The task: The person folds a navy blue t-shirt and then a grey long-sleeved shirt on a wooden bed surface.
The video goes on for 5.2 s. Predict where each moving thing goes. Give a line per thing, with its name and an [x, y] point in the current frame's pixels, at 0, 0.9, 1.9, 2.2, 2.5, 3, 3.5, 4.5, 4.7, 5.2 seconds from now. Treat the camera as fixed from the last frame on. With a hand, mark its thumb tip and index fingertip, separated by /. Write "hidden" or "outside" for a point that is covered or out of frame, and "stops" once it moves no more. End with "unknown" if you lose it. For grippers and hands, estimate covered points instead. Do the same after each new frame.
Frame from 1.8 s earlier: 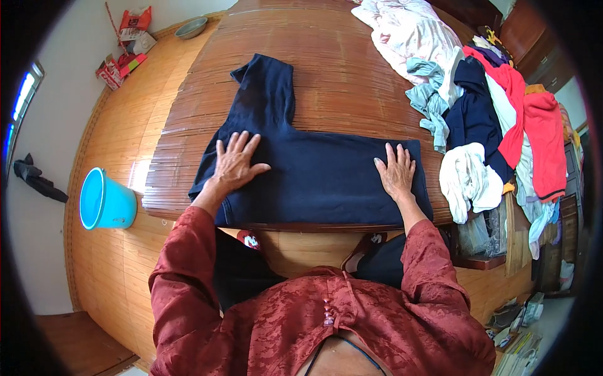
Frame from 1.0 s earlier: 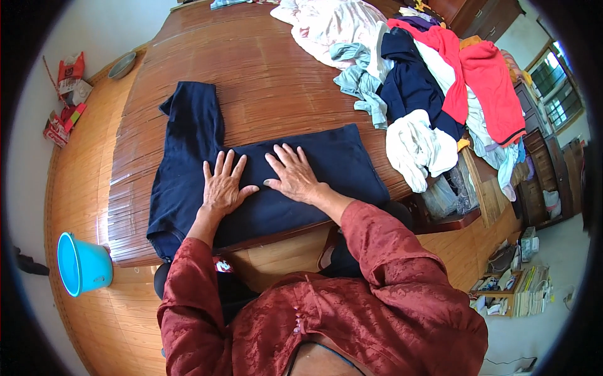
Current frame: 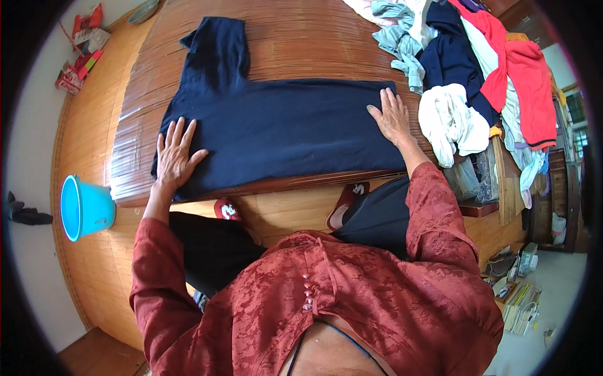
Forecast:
navy blue t-shirt: [269, 124] [269, 124] [269, 124] [269, 124] [269, 124] [269, 124] [269, 124] [253, 111] [256, 113] [257, 117]
left hand: [206, 151]/[193, 121] [291, 188]/[283, 134] [293, 165]/[273, 122] [209, 159]/[180, 133] [240, 136]/[217, 106] [237, 124]/[215, 94] unknown
right hand: [369, 107]/[384, 91] [381, 157]/[405, 132] [324, 143]/[325, 115] [336, 143]/[336, 116] [336, 145]/[336, 118] unknown

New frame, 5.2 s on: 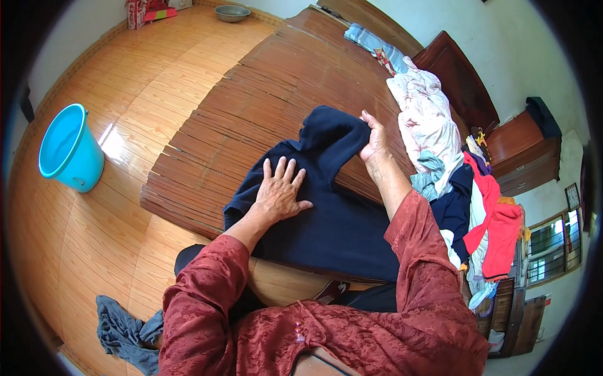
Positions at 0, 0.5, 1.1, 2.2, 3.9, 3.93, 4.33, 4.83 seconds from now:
navy blue t-shirt: [320, 207] [324, 208] [323, 220] [320, 219] [312, 213] stops
right hand: [362, 110]/[353, 111] [350, 170]/[354, 141] [298, 204]/[298, 198] [299, 222]/[304, 198] [357, 229]/[369, 212] stops

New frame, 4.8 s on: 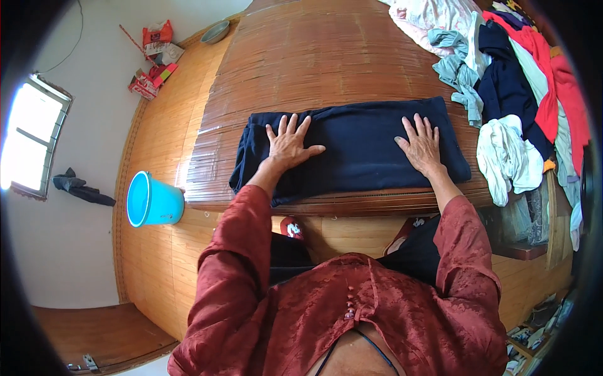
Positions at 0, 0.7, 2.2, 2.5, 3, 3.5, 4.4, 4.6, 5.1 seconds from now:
left hand: [322, 145]/[305, 116] [284, 152]/[263, 128] [313, 167]/[295, 135] [314, 165]/[298, 133] [309, 166]/[293, 135] [361, 152]/[347, 122] unknown

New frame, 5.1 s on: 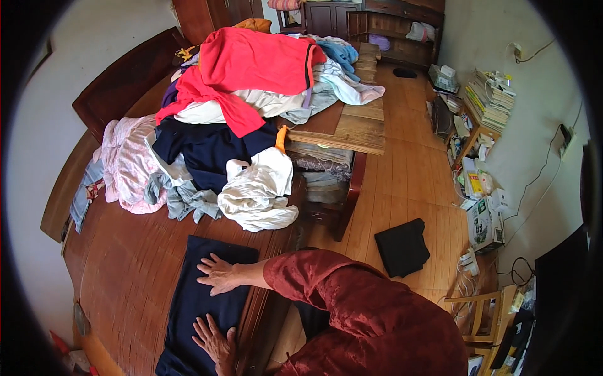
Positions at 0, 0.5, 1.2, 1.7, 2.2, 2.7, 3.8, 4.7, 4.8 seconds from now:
left hand: [236, 326]/[208, 317] [194, 321]/[170, 315] [205, 320]/[178, 315] unknown
right hand: [213, 296]/[200, 280] [204, 295]/[192, 277] [213, 307]/[197, 291] [215, 306]/[199, 290] [226, 271]/[219, 251] [230, 268]/[222, 247] [226, 275]/[219, 254] [263, 215]/[253, 190] [268, 217]/[258, 193]

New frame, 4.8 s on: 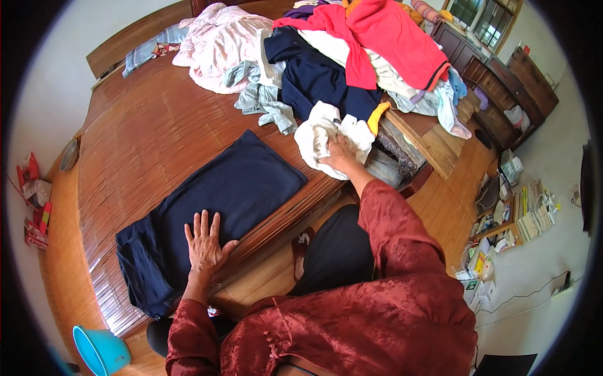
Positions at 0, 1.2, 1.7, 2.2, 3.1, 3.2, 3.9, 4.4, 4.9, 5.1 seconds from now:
navy blue t-shirt: [207, 211] [207, 211] [207, 211] [207, 211] [207, 218] [205, 217] [186, 235] [179, 239] [175, 244] [175, 244]
crumpled white garment: [333, 140] [415, 119] [422, 121] stops
left hand: [238, 239]/[215, 213] [237, 243]/[213, 217] [239, 240]/[216, 214] [239, 239]/[218, 213] [243, 236]/[220, 210] [243, 237]/[220, 210] [198, 210]/[202, 214] [196, 224]/[183, 215] [209, 219]/[182, 203] [243, 223]/[211, 200]
right hand: [323, 161]/[328, 136] [421, 136]/[423, 123] [300, 163]/[305, 145] [286, 173]/[293, 155] [282, 165]/[283, 161] [274, 161]/[275, 155] [219, 235]/[208, 223] [220, 235]/[218, 223] [207, 194]/[203, 180] [193, 204]/[184, 186]

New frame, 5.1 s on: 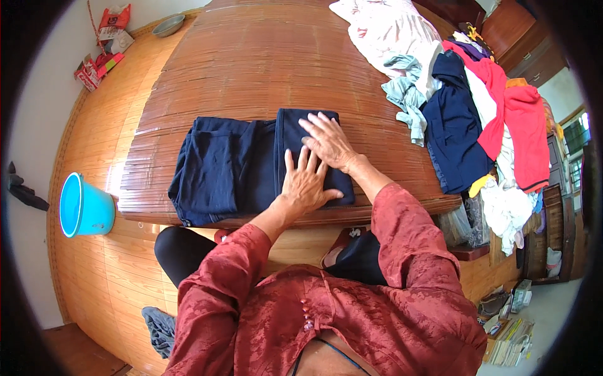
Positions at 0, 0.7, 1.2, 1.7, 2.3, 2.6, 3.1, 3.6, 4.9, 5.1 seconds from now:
left hand: [345, 192]/[327, 151] [339, 222]/[342, 180] [331, 237]/[347, 189] [331, 237]/[348, 192] [340, 237]/[354, 191] [335, 238]/[352, 194] [347, 231]/[356, 186] [309, 167]/[296, 136] [318, 146]/[315, 115] [314, 130]/[305, 103]
right hand: [306, 142]/[305, 120] [292, 108]/[299, 91] [283, 170]/[279, 134] [274, 117]/[279, 96] [306, 170]/[303, 140] [300, 147]/[303, 118] [306, 118]/[314, 98] [305, 154]/[308, 131] [304, 197]/[302, 169] [304, 199]/[300, 172]

